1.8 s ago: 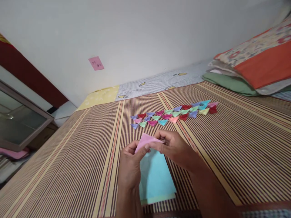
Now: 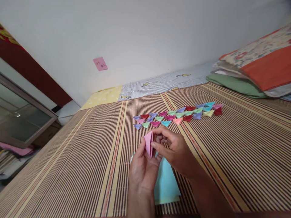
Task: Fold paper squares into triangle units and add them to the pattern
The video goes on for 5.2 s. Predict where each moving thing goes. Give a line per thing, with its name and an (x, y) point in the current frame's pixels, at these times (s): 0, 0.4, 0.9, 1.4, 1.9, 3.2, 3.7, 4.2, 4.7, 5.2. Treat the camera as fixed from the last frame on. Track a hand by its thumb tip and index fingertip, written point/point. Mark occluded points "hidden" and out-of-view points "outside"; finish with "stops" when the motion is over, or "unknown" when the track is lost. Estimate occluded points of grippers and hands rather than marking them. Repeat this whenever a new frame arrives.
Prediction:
pink folded paper: (149, 144) (149, 145) (147, 147) (148, 149) (153, 150) (142, 140) (144, 139) (143, 140) (141, 143) (141, 140)
left hand: (145, 137)/(150, 133) (146, 137)/(148, 137) (140, 136)/(147, 135) (140, 139)/(145, 132) (146, 136)/(151, 132) (139, 135)/(144, 132) (142, 137)/(141, 137) (136, 139)/(135, 141) (134, 139)/(128, 139) (136, 139)/(132, 142)
right hand: (154, 143)/(148, 136) (154, 141)/(143, 139) (147, 142)/(141, 142) (145, 142)/(142, 145) (148, 140)/(146, 143) (147, 140)/(151, 147) (151, 137)/(154, 149) (150, 138)/(154, 149) (151, 139)/(152, 151) (147, 141)/(151, 148)

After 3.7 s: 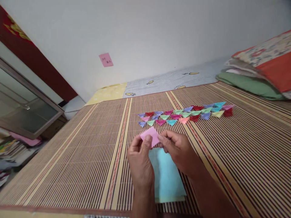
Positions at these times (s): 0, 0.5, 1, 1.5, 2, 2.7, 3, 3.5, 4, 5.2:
pink folded paper: (151, 136) (149, 137) (147, 140) (148, 137) (151, 136) (152, 135) (152, 136) (158, 142) (161, 145) (159, 140)
left hand: (149, 134)/(147, 134) (143, 136)/(141, 138) (141, 135)/(134, 135) (143, 135)/(138, 138) (148, 136)/(142, 138) (148, 135)/(148, 139) (148, 135)/(148, 142) (156, 139)/(156, 148) (156, 138)/(156, 149) (151, 137)/(152, 142)
right hand: (158, 135)/(161, 147) (157, 136)/(160, 147) (157, 137)/(158, 149) (153, 139)/(157, 145) (157, 134)/(161, 138) (159, 131)/(157, 133) (158, 133)/(157, 135) (158, 135)/(156, 138) (160, 134)/(160, 141) (154, 140)/(152, 141)

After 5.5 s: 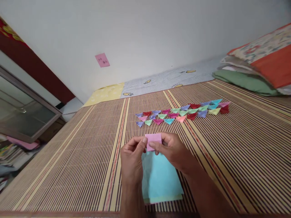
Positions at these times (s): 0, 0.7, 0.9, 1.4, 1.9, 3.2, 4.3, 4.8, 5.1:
pink folded paper: (153, 141) (144, 147) (145, 150) (145, 151) (149, 153) (153, 154) (152, 152) (155, 153) (155, 143)
left hand: (147, 137)/(147, 143) (144, 138)/(140, 144) (145, 139)/(142, 144) (145, 139)/(144, 145) (148, 142)/(147, 146) (151, 144)/(152, 149) (150, 143)/(153, 145) (153, 142)/(146, 135) (158, 141)/(154, 146)
right hand: (149, 142)/(150, 146) (156, 146)/(148, 138) (153, 150)/(143, 148) (151, 150)/(141, 152) (149, 146)/(150, 153) (151, 146)/(154, 150) (151, 144)/(154, 151) (152, 142)/(151, 145) (158, 134)/(157, 139)

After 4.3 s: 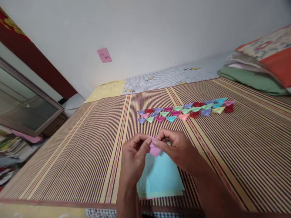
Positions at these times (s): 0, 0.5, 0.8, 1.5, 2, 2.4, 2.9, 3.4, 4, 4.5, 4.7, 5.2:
pink folded paper: (155, 148) (157, 150) (157, 140) (158, 137) (158, 136) (157, 137) (154, 141) (153, 138) (155, 143) (158, 145) (153, 143) (159, 145)
left hand: (153, 139)/(155, 142) (155, 138)/(148, 131) (161, 138)/(156, 142) (156, 135)/(156, 138) (150, 132)/(153, 138) (153, 134)/(156, 135) (152, 136)/(153, 142) (151, 134)/(151, 136) (153, 136)/(157, 143) (158, 141)/(157, 149) (153, 137)/(152, 145) (159, 138)/(158, 145)
right hand: (153, 141)/(157, 147) (154, 138)/(154, 141) (161, 131)/(160, 136) (162, 129)/(161, 133) (164, 129)/(163, 132) (163, 131)/(160, 134) (156, 136)/(156, 139) (157, 137)/(161, 146) (155, 135)/(155, 140) (158, 136)/(160, 143) (157, 141)/(159, 147) (157, 133)/(159, 140)

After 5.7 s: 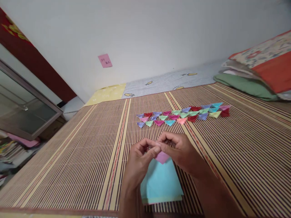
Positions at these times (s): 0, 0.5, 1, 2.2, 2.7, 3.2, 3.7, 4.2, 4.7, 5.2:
pink folded paper: (161, 155) (151, 140) (158, 137) (149, 142) (150, 141) (154, 139) (153, 141) (154, 136) stops
left hand: (161, 147)/(160, 148) (150, 137)/(148, 139) (153, 137)/(154, 140) (148, 137)/(153, 141) (151, 139)/(154, 145) (151, 138)/(158, 139) (152, 138)/(156, 143) (153, 136)/(151, 139) (152, 137)/(152, 138) (153, 137)/(154, 142)
right hand: (156, 143)/(159, 149) (152, 144)/(156, 146) (158, 136)/(155, 140) (155, 141)/(150, 144) (154, 144)/(151, 148) (154, 139)/(155, 144) (154, 140)/(155, 145) (156, 136)/(156, 141) stops

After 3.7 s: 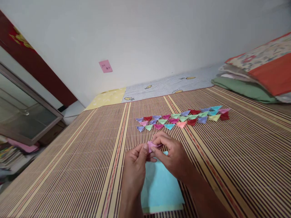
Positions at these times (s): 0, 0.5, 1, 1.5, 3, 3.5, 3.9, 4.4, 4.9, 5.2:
pink folded paper: (153, 147) (153, 141) (152, 141) (152, 142) (157, 147) (158, 144) (160, 142) (160, 144) (161, 150) (156, 147)
left hand: (151, 143)/(156, 148) (153, 141)/(150, 144) (151, 142)/(151, 143) (152, 142)/(153, 148) (158, 144)/(156, 148) (160, 143)/(160, 147) (154, 141)/(158, 146) (154, 143)/(158, 148) (161, 149)/(161, 154) (158, 148)/(157, 154)
right hand: (153, 145)/(155, 151) (156, 141)/(155, 147) (156, 140)/(155, 147) (155, 140)/(155, 146) (159, 140)/(158, 145) (162, 138)/(162, 143) (163, 137)/(163, 141) (162, 138)/(162, 142) (160, 145)/(160, 151) (154, 148)/(154, 146)

